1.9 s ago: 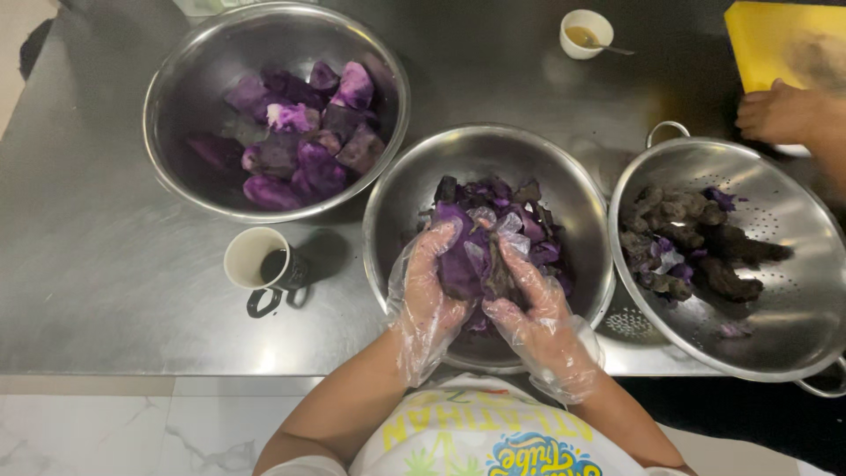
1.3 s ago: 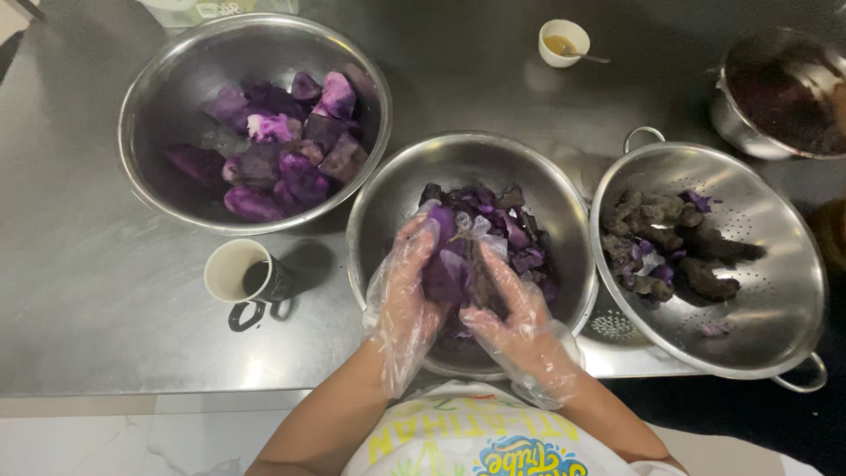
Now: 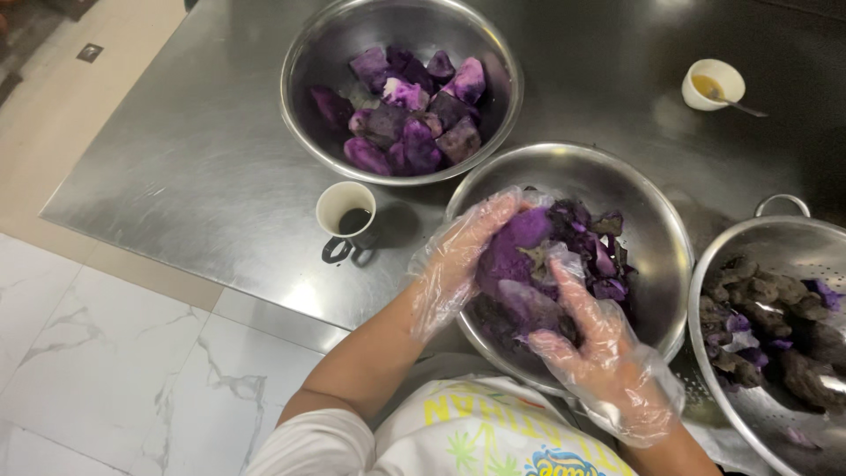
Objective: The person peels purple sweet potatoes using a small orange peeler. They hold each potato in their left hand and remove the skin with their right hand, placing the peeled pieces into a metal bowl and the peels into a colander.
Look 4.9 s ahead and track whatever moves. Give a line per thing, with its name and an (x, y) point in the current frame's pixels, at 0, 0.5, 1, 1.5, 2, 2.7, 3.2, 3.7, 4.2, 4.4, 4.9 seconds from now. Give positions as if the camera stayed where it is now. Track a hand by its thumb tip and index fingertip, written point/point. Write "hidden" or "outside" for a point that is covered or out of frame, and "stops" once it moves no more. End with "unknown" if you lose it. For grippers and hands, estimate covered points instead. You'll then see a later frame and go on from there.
small knife with orange handle: (555, 321) (549, 298) (561, 296) (545, 306) (568, 330) (560, 330) (548, 309) (550, 336) (563, 317) stops
large peeled purple sweet potato: (518, 258) (518, 252) (520, 255) (527, 253) (530, 252) (527, 257) (521, 256) (513, 264) (510, 236) (523, 245) (551, 272)
left hand: (501, 201)/(528, 205) (499, 209)/(518, 199) (504, 208)/(524, 206) (515, 218)/(528, 213) (507, 211)/(527, 211) (506, 213)/(526, 211) (499, 211)/(526, 218) (501, 212)/(526, 226) (478, 190)/(526, 205) (499, 193)/(536, 208) (546, 223)/(575, 232)
right hand: (531, 341)/(553, 263) (533, 307)/(546, 254) (552, 309)/(573, 240) (532, 321)/(545, 257) (571, 294)/(568, 244) (554, 298)/(552, 249) (525, 304)/(547, 251) (537, 294)/(533, 265) (562, 314)/(557, 274) (557, 323)/(572, 273) (561, 333)/(564, 284)

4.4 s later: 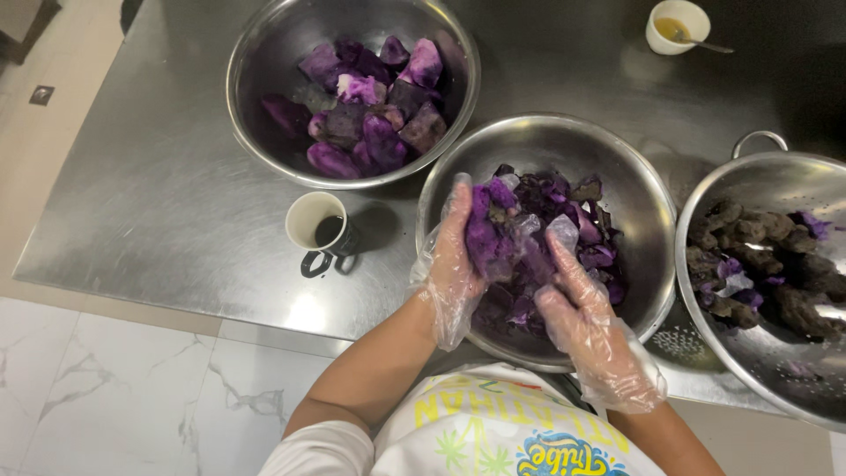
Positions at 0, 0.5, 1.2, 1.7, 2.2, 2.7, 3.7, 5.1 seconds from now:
small knife with orange handle: (549, 284) (545, 287) (547, 304) (561, 283) (547, 295) (555, 302) (549, 286) (604, 328)
large peeled purple sweet potato: (492, 229) (521, 251) (528, 256) (536, 259) (533, 263) (536, 262) (537, 257) (535, 232)
left hand: (457, 180)/(499, 188) (508, 204)/(542, 206) (526, 208)/(559, 217) (533, 207)/(568, 217) (530, 214)/(561, 217) (522, 217)/(550, 206) (531, 227)/(550, 210) (522, 190)/(560, 204)
right hand: (539, 300)/(548, 247) (545, 310)/(542, 259) (541, 327)/(544, 265) (563, 310)/(569, 262) (538, 311)/(552, 255) (551, 300)/(551, 251) (545, 303)/(550, 254) (601, 289)/(599, 243)

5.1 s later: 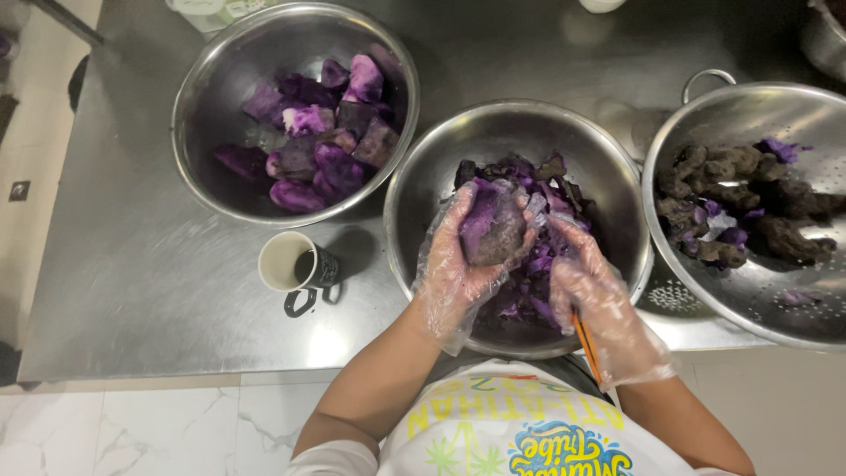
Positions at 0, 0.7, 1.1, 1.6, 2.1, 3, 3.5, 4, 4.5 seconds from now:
small knife with orange handle: (571, 304) (577, 309) (598, 296) (578, 307) (558, 242) (523, 275) (516, 270) (515, 281) (521, 278)
large peeled purple sweet potato: (492, 225) (495, 227) (482, 227) (333, 121) (288, 86) stops
knobbly brown-skinned sweet potato: (730, 163) (730, 163) (730, 163) (730, 163) (730, 163) (730, 163) (733, 167) (737, 171) (766, 147)
left hand: (465, 189)/(504, 194) (478, 195)/(503, 192) (471, 204)/(505, 211) (317, 140)/(376, 126) (560, 269)/(551, 240) (509, 267)/(513, 257) (513, 258)/(520, 253) (509, 265)/(517, 259) (504, 257)/(517, 253)
right hand: (557, 268)/(551, 223) (565, 264)/(539, 240) (599, 244)/(587, 212) (572, 263)/(563, 236) (571, 250)/(578, 203) (567, 291)/(567, 253) (776, 167)/(773, 131) (739, 196)/(713, 147) (754, 178)/(773, 130)

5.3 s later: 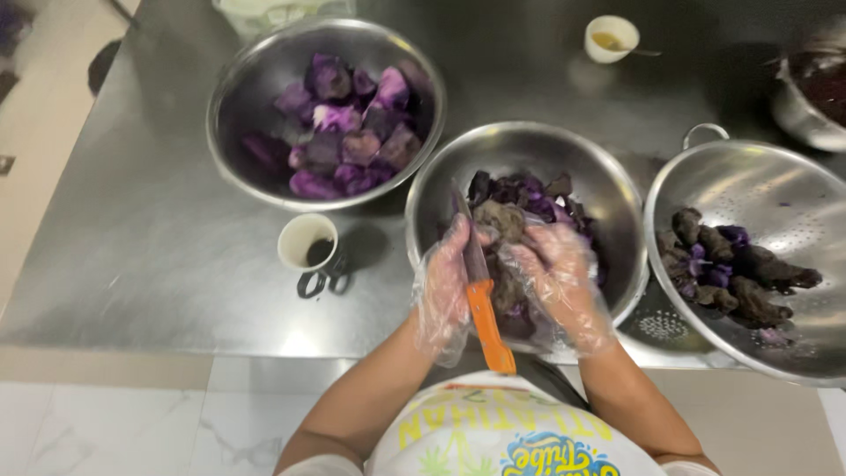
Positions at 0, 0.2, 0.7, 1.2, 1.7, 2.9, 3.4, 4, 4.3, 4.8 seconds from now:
small knife with orange handle: (478, 284) (460, 272) (461, 254) (584, 235) (563, 231) (594, 232) (557, 211) (500, 275) (507, 280) (492, 270)
knobbly brown-skinned sweet potato: (502, 238) (483, 241) (488, 216) (495, 218) (486, 235) (492, 255) (516, 240) (482, 237) (489, 243) (481, 237)
left hand: (460, 217)/(480, 238) (443, 210)/(464, 228) (405, 194)/(473, 207) (489, 221)/(491, 185) (483, 231)/(476, 201) (499, 281)/(503, 234) (508, 260)/(522, 217) (482, 280)/(489, 205) (487, 283)/(497, 212) (475, 286)/(481, 213)
right hand: (518, 250)/(521, 226) (519, 283)/(520, 258) (482, 308)/(512, 248) (578, 283)/(551, 227) (533, 246)/(536, 211) (590, 223)/(565, 228) (559, 224)/(537, 216) (485, 298)/(506, 218) (490, 303)/(510, 229) (482, 295)/(497, 231)

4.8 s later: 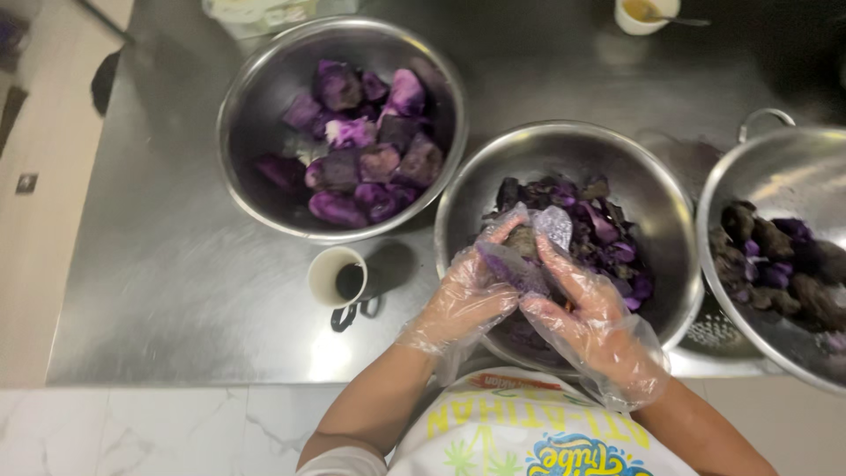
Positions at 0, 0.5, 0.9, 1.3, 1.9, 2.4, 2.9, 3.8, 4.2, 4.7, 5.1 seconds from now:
small knife with orange handle: (535, 282) (519, 267) (529, 299) (524, 301) (520, 292) (519, 278) (526, 256) (536, 272) (509, 293) (537, 260) (515, 282)
knobbly brown-skinned sweet potato: (521, 247) (507, 245) (506, 265) (498, 268) (503, 263) (515, 264) (509, 267) (523, 266) (516, 272) (523, 258) (509, 252)
left hand: (521, 301)/(520, 222) (524, 293)/(503, 220) (512, 302)/(520, 231) (499, 309)/(510, 235) (502, 314)/(506, 233) (507, 302)/(514, 242) (521, 295)/(523, 234) (497, 249)/(520, 224) (505, 233)/(517, 227) (511, 228)/(521, 223) (481, 208)/(515, 223)
right hand: (528, 308)/(538, 241) (519, 297)/(526, 241) (524, 328)/(527, 231) (517, 329)/(517, 234) (517, 320)/(516, 235) (521, 304)/(513, 245) (529, 284)/(527, 240) (532, 301)/(541, 251) (511, 321)/(522, 259) (541, 288)/(545, 257) (511, 305)/(521, 243)

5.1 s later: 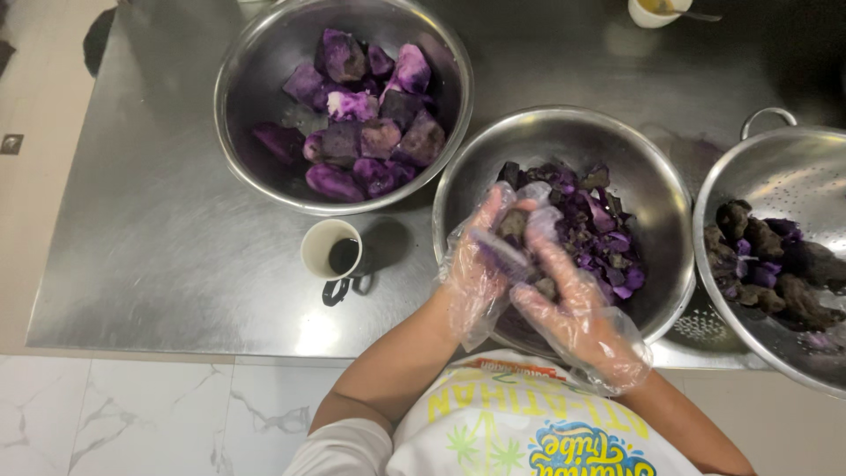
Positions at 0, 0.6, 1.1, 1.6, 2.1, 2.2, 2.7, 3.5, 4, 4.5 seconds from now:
small knife with orange handle: (522, 268) (509, 272) (510, 258) (514, 248) (516, 261) (516, 259) (554, 270) (582, 267) (524, 275) (526, 266)
knobbly brown-skinned sweet potato: (517, 238) (513, 245) (524, 250) (532, 248) (533, 256) (531, 256) (518, 260) (518, 232) (520, 242) (530, 245)
left hand: (492, 191)/(525, 209) (497, 204)/(512, 206) (501, 214)/(509, 212) (496, 213)/(520, 212) (502, 226)/(512, 219) (500, 228)/(510, 220) (500, 221)/(509, 217) (505, 199)/(532, 205) (499, 206)/(532, 210) (518, 230)/(534, 217)
right hand: (516, 292)/(530, 230) (510, 299)/(519, 240) (515, 288)/(529, 236) (518, 272)/(530, 232) (522, 289)/(537, 230) (521, 289)/(535, 234) (562, 284)/(537, 249) (575, 267)/(564, 221) (523, 301)/(532, 246) (527, 294)/(535, 248)

